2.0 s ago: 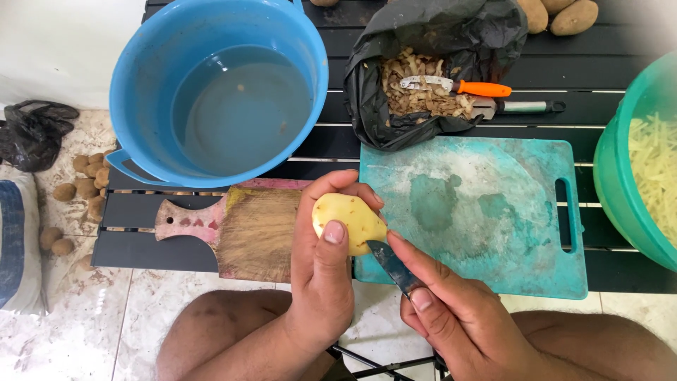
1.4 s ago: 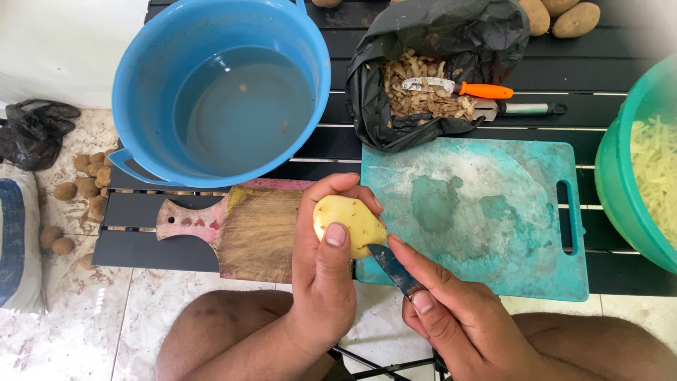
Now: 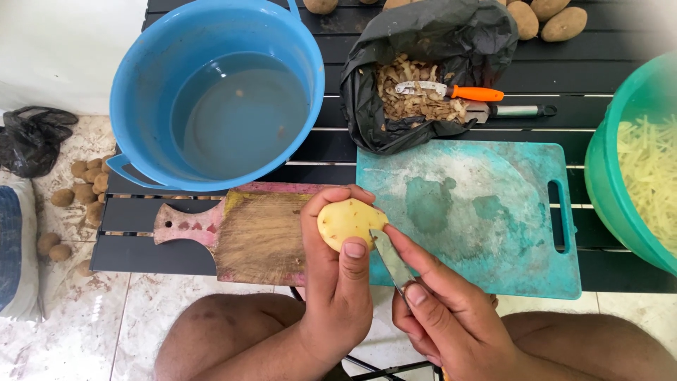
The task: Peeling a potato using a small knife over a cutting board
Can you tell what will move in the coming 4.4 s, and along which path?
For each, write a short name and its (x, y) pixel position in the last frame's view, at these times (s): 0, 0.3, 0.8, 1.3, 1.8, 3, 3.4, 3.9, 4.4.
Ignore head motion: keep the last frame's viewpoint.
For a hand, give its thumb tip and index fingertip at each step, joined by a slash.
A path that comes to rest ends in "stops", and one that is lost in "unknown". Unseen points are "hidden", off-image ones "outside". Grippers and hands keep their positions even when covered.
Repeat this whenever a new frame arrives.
peeled yellow potato: (351, 224) (355, 223) (363, 227) (392, 247) (345, 213) (325, 208) (333, 208) stops
small orange-handled knife: (404, 283) (407, 281) (436, 273) (449, 267) (542, 161) (490, 180) (456, 153) (457, 146) (466, 115)
left hand: (349, 241)/(348, 199) (361, 241)/(348, 199) (363, 245)/(353, 200) (407, 273)/(388, 219) (344, 224)/(328, 157) (300, 201)/(319, 173) (311, 199)/(328, 172) stops
right hand: (413, 290)/(393, 229) (412, 284)/(391, 221) (422, 284)/(406, 258) (412, 271)/(417, 261) (502, 172)/(490, 172) (459, 185)/(467, 192) (435, 163)/(439, 156) (439, 152)/(449, 157) (440, 123)/(443, 131)

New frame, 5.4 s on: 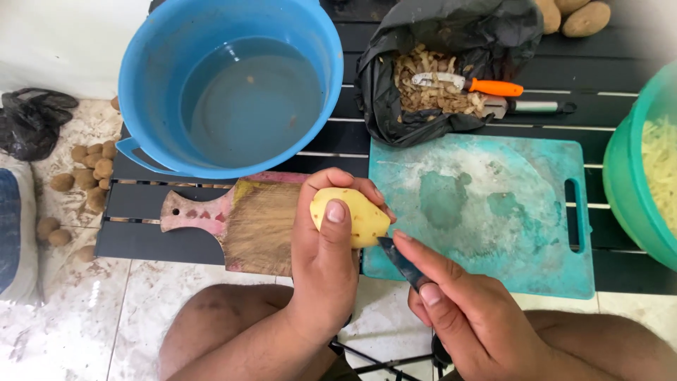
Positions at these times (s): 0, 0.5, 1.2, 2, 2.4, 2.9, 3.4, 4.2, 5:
peeled yellow potato: (350, 217) (352, 217) (353, 217) (355, 218) (356, 216) (358, 217) (387, 227) (385, 222) (388, 227)
small orange-handled knife: (420, 283) (423, 281) (420, 281) (413, 278) (416, 271) (419, 262) (456, 262) (534, 177) (469, 226)
left hand: (334, 205)/(351, 187) (340, 210)/(353, 189) (346, 215)/(351, 192) (332, 210)/(354, 193) (335, 202)/(355, 190) (333, 197)/(359, 192) (367, 217)/(387, 202) (394, 220)/(384, 195) (432, 244)/(405, 203)
right hand: (427, 291)/(400, 233) (429, 289)/(401, 230) (427, 290)/(400, 230) (418, 287)/(397, 232) (416, 281)/(397, 232) (418, 276)/(403, 235) (422, 264)/(426, 253) (498, 181)/(494, 191) (483, 241)/(459, 175)

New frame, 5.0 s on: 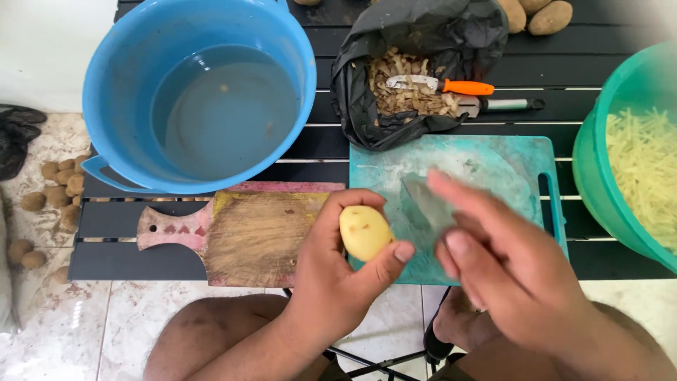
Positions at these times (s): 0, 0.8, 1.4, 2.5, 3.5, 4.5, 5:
peeled yellow potato: (366, 233) (357, 243) (359, 245) (357, 244) (357, 247) (358, 241) (359, 238)
small orange-handled knife: (444, 228) (426, 280) (426, 280) (425, 283) (424, 286) (419, 284) (413, 286)
left hand: (409, 248)/(382, 207) (340, 234)/(375, 224) (347, 237)/(376, 226) (351, 237)/(378, 222) (340, 246)/(373, 226) (353, 246)/(370, 214) (358, 247)/(369, 207)
right hand: (458, 241)/(432, 178) (435, 290)/(399, 239) (436, 293)/(399, 241) (435, 296)/(394, 241) (436, 299)/(399, 249) (428, 295)/(393, 238) (424, 286)/(385, 238)

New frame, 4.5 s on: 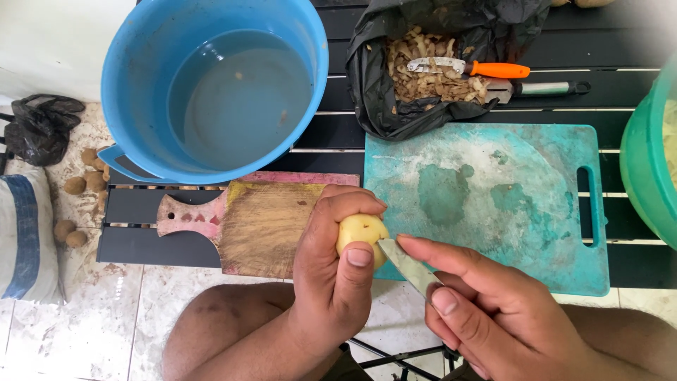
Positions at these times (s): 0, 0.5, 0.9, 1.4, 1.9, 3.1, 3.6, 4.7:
small orange-handled knife: (432, 287) (426, 288) (425, 288) (429, 281) (431, 281) (433, 284) (430, 283) (455, 261)
left hand: (354, 248)/(379, 211) (360, 248)/(377, 204) (352, 248)/(376, 203) (346, 253)/(375, 207) (352, 255)/(382, 212) (360, 253)/(384, 206) (345, 253)/(383, 206) (329, 233)/(380, 203)
right hand: (441, 299)/(406, 235) (437, 289)/(398, 236) (441, 291)/(397, 236) (442, 288)/(406, 231) (443, 290)/(409, 231) (442, 298)/(407, 236) (438, 296)/(406, 237) (458, 280)/(443, 203)

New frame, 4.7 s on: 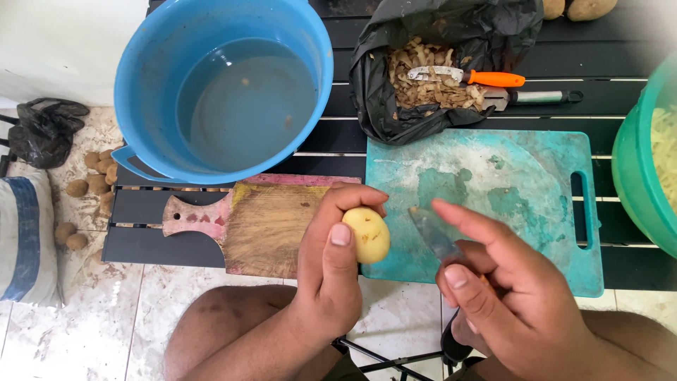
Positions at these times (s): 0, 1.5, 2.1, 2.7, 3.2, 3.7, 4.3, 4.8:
peeled yellow potato: (365, 235) (400, 234) (389, 227) (381, 220) (378, 215) stops
small orange-handled knife: (453, 258) (472, 257) (455, 271) (452, 274) (452, 271) (451, 267) stops
left hand: (334, 227)/(382, 202) (430, 273)/(402, 219) (420, 264)/(392, 217) (411, 253)/(386, 208) (410, 245)/(384, 206) (408, 237)/(386, 203) (406, 231)/(387, 200) (409, 233)/(391, 200)
right hand: (456, 276)/(441, 203) (483, 275)/(461, 204) (468, 285)/(437, 222) (464, 287)/(432, 225) (463, 283)/(433, 222) (462, 280)/(432, 220) (460, 274)/(430, 215) (458, 274)/(427, 215)

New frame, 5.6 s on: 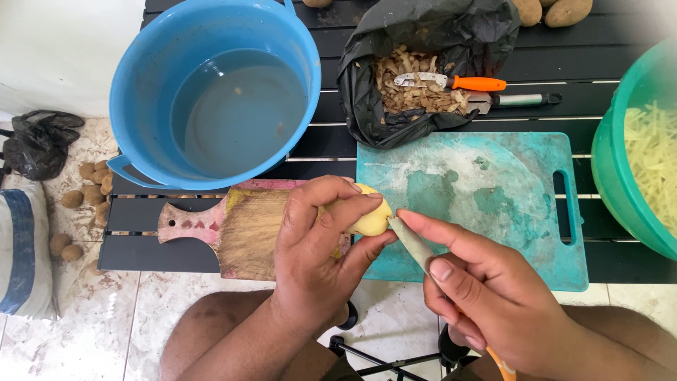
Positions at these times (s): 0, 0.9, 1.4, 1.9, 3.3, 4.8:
peeled yellow potato: (361, 211) (352, 252) (350, 253) (355, 254) (367, 234) (348, 203)
small orange-handled knife: (432, 265) (424, 282) (421, 283) (428, 285) (463, 176) (441, 225)
left hand: (390, 232)/(374, 197) (343, 241)/(377, 231) (345, 240)/(378, 234) (360, 239)/(385, 239) (397, 232)/(395, 185) (375, 207)/(370, 171)
right hand: (437, 267)/(405, 215) (430, 293)/(392, 246) (428, 294)/(392, 246) (433, 293)/(391, 252) (460, 175)/(442, 119) (447, 238)/(426, 186)

